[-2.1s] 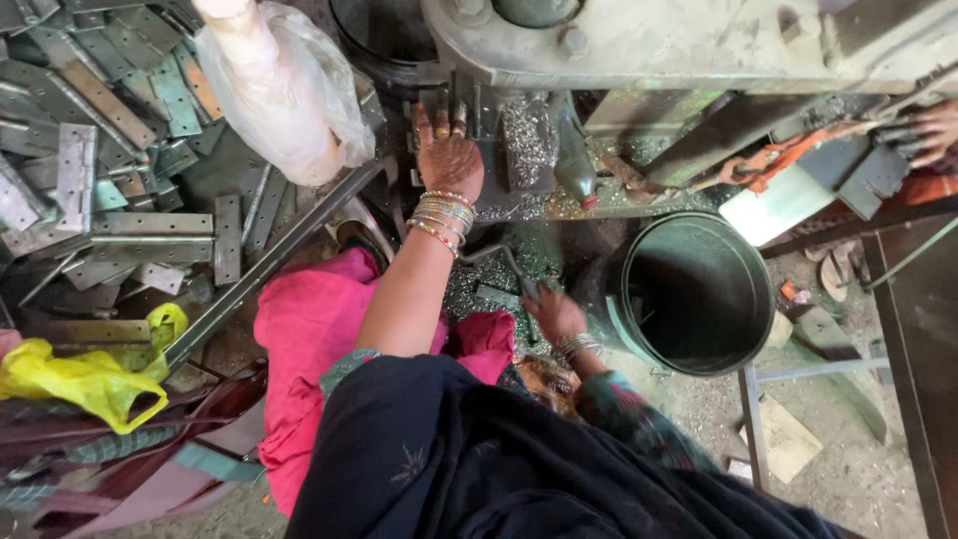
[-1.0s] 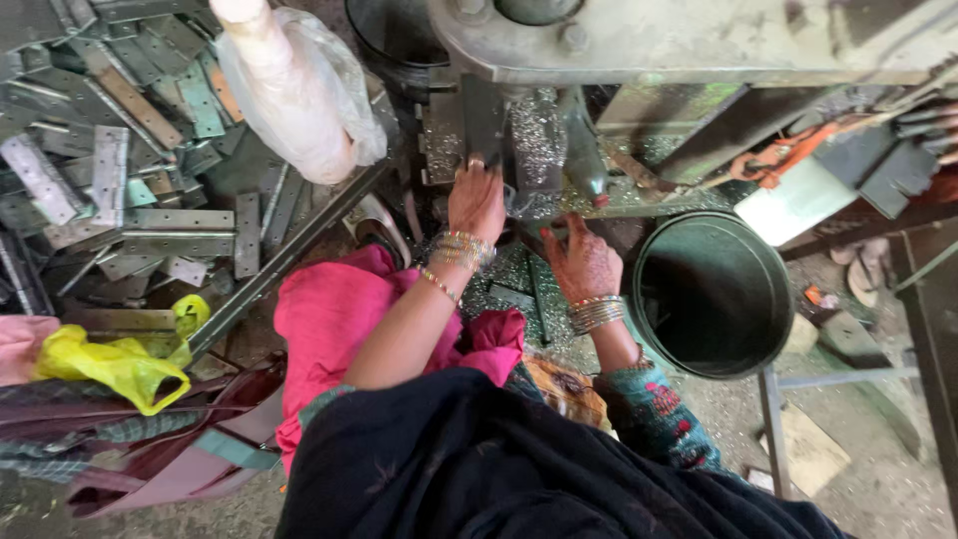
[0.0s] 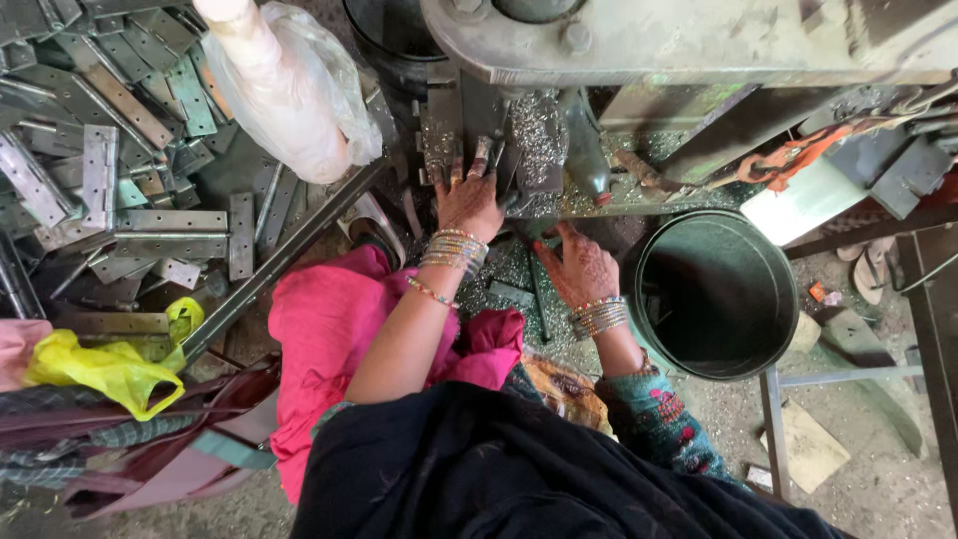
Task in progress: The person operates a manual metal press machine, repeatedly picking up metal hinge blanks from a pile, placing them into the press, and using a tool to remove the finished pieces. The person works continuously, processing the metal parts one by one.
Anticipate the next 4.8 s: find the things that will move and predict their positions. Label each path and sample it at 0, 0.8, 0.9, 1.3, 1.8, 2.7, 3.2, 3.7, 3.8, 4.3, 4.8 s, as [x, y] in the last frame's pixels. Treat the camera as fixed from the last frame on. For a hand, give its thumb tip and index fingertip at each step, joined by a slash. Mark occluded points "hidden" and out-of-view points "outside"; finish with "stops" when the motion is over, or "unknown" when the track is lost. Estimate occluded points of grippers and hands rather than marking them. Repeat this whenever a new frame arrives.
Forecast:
bent metal lever handle: [531, 244] [532, 272] [528, 263] [532, 266] [523, 272] [539, 253] [518, 224] [521, 227] [528, 232] [548, 254] [531, 249]
dark steel hinge: [479, 138] [468, 137] [464, 128] [464, 131] [460, 125] [483, 104] stops
gray steel hinge: [241, 235] [241, 235] [241, 235] [241, 235] [241, 235] [241, 235] [209, 190] [228, 210] [300, 193] [553, 221] [488, 163]
left hand: [490, 207]/[489, 175] [483, 192]/[476, 177] [483, 191]/[475, 176] [479, 191]/[472, 187] [486, 174]/[479, 171] [404, 191]/[396, 169] [257, 224]/[244, 201] [254, 215]/[253, 210] [318, 212]/[318, 179] [557, 232]/[545, 204] [473, 184]/[468, 142]
right hand: [537, 246]/[554, 234] [532, 282]/[548, 282] [534, 285]/[550, 283] [536, 291]/[553, 286] [534, 297]/[546, 290] [561, 253]/[567, 240] [531, 217]/[546, 209] [536, 229]/[551, 212] [539, 229]/[550, 206] [560, 258]/[568, 224] [545, 248]/[558, 217]

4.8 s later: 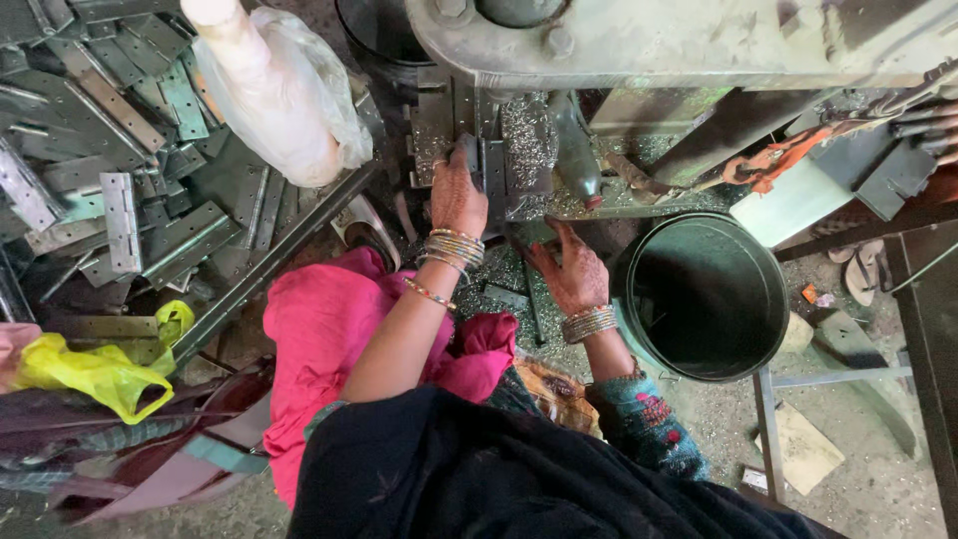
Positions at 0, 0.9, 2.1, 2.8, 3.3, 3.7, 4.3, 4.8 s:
bent metal lever handle: [522, 250] [521, 275] [529, 269] [524, 276] [532, 276] [527, 277] [530, 237] [529, 249]
gray steel hinge: [479, 165] [462, 154] [457, 127] [450, 118] [452, 115] [449, 114] [438, 102] [464, 121]
left hand: [466, 186]/[462, 145] [480, 208]/[471, 197] [482, 177]/[473, 176] [475, 148]/[466, 148] [472, 144]/[465, 136] [469, 140]/[461, 126] [458, 164]/[456, 148] [502, 166]/[495, 165]
right hand: [537, 249]/[550, 218] [522, 294]/[537, 288] [528, 299]/[545, 292] [526, 300]/[543, 292] [526, 293]/[546, 288] [524, 297]/[542, 287] [546, 246]/[556, 227] [535, 218]/[547, 210]

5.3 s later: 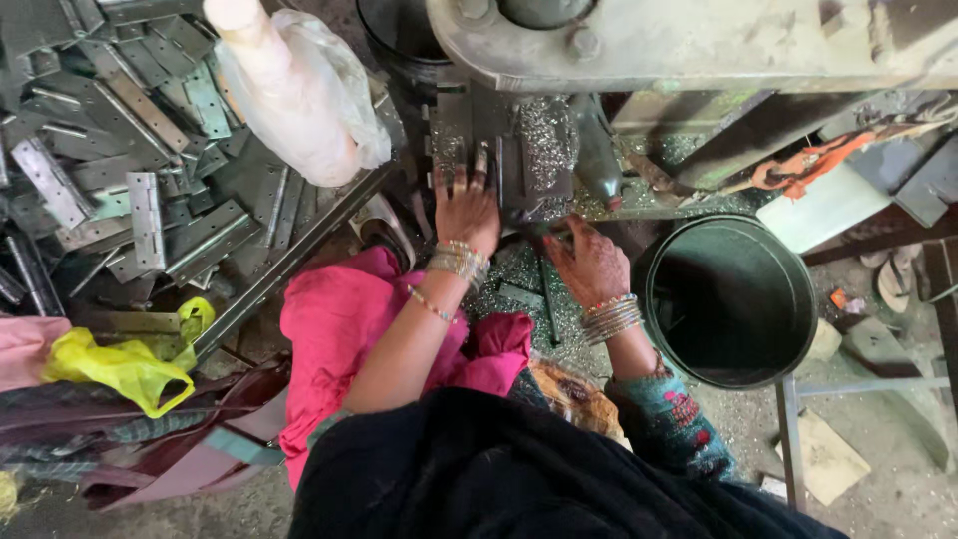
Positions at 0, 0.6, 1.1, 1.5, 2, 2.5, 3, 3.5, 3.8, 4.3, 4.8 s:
bent metal lever handle: [536, 243] [543, 280] [536, 284] [537, 281] [532, 292] [535, 272] [523, 252] [524, 251] [522, 248] [528, 247] hidden
gray steel hinge: [479, 150] [484, 161] [478, 147] [475, 134] [466, 125] [484, 119] stops
gray steel hinge: [283, 208] [283, 208] [283, 208] [283, 208] [283, 208] [283, 208] [283, 208] [250, 184] [257, 201] [242, 229] [507, 278]
left hand: [489, 208]/[488, 197] [493, 210]/[486, 203] [497, 194]/[488, 191] [498, 180]/[490, 174] [486, 166]/[477, 158] [369, 224]/[357, 200] [271, 206]/[271, 210] [282, 197]/[275, 195] [266, 219]/[248, 216] [225, 239]/[230, 230] [487, 262]/[500, 260]
right hand: [549, 244]/[568, 226] [545, 297]/[560, 295] [537, 307]/[555, 297] [538, 305]/[553, 299] [532, 313]/[549, 304] [555, 256]/[563, 241] [540, 241]/[549, 233] [538, 240]/[551, 234] [537, 241]/[552, 235] [530, 245]/[548, 235] [547, 267]/[555, 250]

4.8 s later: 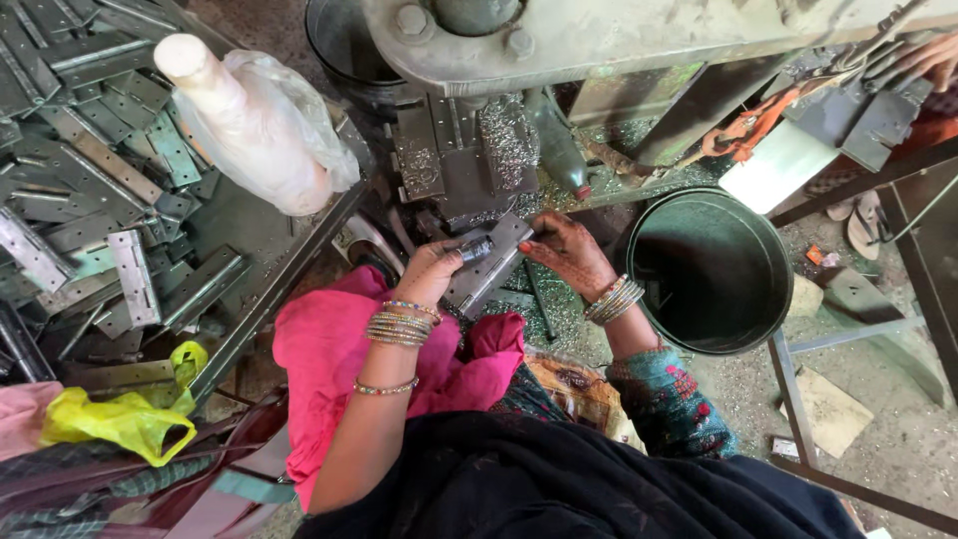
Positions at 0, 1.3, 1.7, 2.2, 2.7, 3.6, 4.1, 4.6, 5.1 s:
bent metal lever handle: hidden [510, 275] [521, 277] [513, 284] [512, 279] [519, 252] [511, 250] [525, 277] [524, 270]
gray steel hinge: [488, 264] [446, 156] [449, 147] [430, 141] [417, 125] [453, 139] [447, 161] [443, 164] [439, 138]
left hand: [468, 251]/[480, 248] [462, 206]/[457, 196] [465, 191]/[451, 177] [459, 174]/[453, 164] [445, 148]/[441, 137] [475, 175]/[464, 151] [463, 209]/[461, 189] [460, 206]/[451, 196] [459, 187]/[452, 181]
right hand: [526, 248]/[532, 231] [518, 304]/[523, 288] [522, 301]/[538, 296] [510, 301]/[529, 297] [508, 304]/[524, 294] [525, 237]/[535, 225] [520, 262]/[534, 242] [527, 296]/[541, 285] [525, 295]/[544, 287]

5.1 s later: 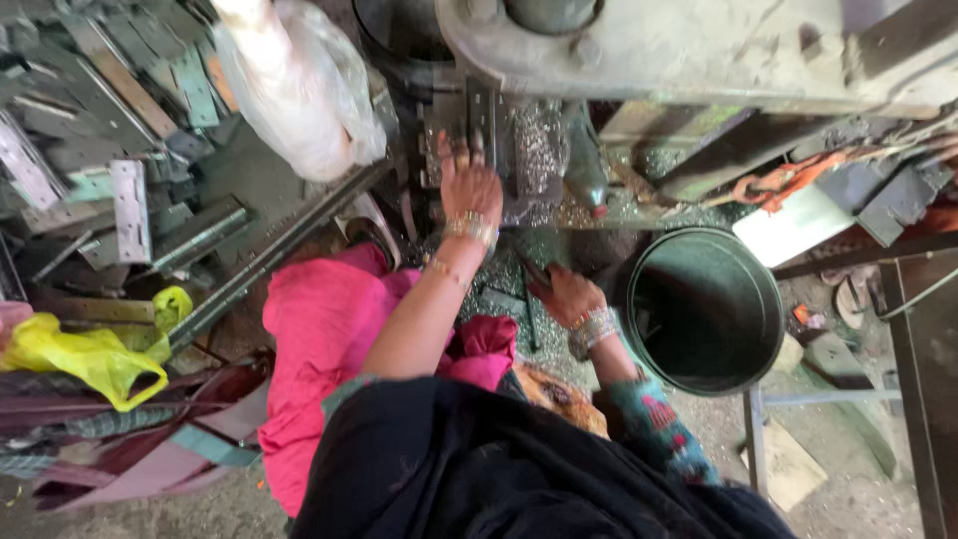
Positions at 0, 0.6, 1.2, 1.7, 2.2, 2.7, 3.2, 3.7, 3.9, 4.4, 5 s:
bent metal lever handle: [536, 273] [525, 281] [537, 277] [535, 238] [526, 229] [521, 234] [515, 231] [526, 240] [527, 240] [528, 276] [533, 285]
gray steel hinge: [477, 127] [469, 121] [489, 103] [484, 105] [484, 105] [484, 105] hidden hidden hidden hidden hidden
shiny silver hinge: [130, 211] [130, 211] [130, 211] [130, 211] [285, 195] [458, 179] [452, 138] [490, 171] [480, 158] [477, 149] [470, 136]
left hand: [487, 180]/[479, 172] [490, 153]/[478, 147] [498, 152]/[492, 142] [221, 221]/[209, 214] [298, 211]/[284, 177] [467, 221]/[475, 183] [442, 204]/[454, 181] [488, 240]/[499, 200] [484, 217]/[488, 192] [485, 205]/[479, 197] [488, 175]/[479, 163]
right hand: [534, 298]/[553, 292] [524, 302]/[540, 298] [533, 305]/[551, 302] [553, 212]/[571, 209] [534, 213]/[555, 205] [532, 227]/[546, 219] [532, 233]/[546, 225] [534, 227]/[552, 218] [533, 241]/[552, 221] [532, 299]/[548, 291] [531, 297]/[548, 294]

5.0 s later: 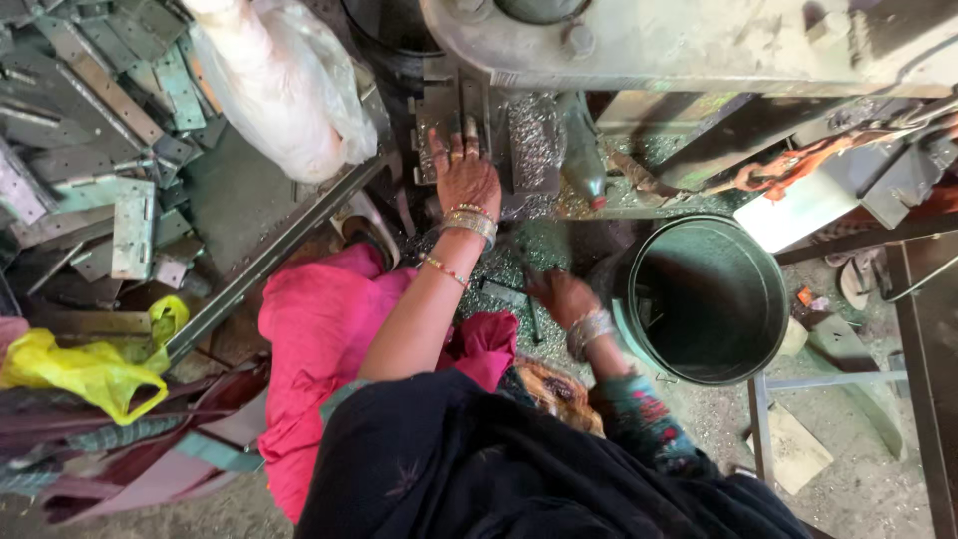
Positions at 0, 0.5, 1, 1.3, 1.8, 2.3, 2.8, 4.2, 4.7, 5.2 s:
bent metal lever handle: [533, 279] [526, 272] [523, 276] [535, 255] [552, 251] [533, 239] [518, 271] [525, 272] [524, 275] [520, 248]
shiny silver hinge: [470, 127] [458, 108] [460, 106] [483, 141] [518, 153] [481, 153] [469, 149] [462, 121] [445, 112] [465, 103]
left hand: [487, 167]/[478, 155] [478, 134]/[469, 127] [478, 134]/[472, 127] [479, 187]/[479, 169] [550, 148]/[547, 144] [493, 201]/[488, 197] [482, 193]/[475, 191] [480, 170]/[476, 159] [480, 141]/[476, 121] [143, 226]/[116, 209]
right hand: [530, 291]/[547, 288] [526, 295]/[544, 294] [519, 297]/[536, 291] [549, 245]/[561, 228] [564, 207]/[574, 196] [551, 211]/[564, 200] [517, 289]/[533, 288] [523, 294]/[540, 291] [527, 297]/[544, 283] [539, 229]/[550, 209]

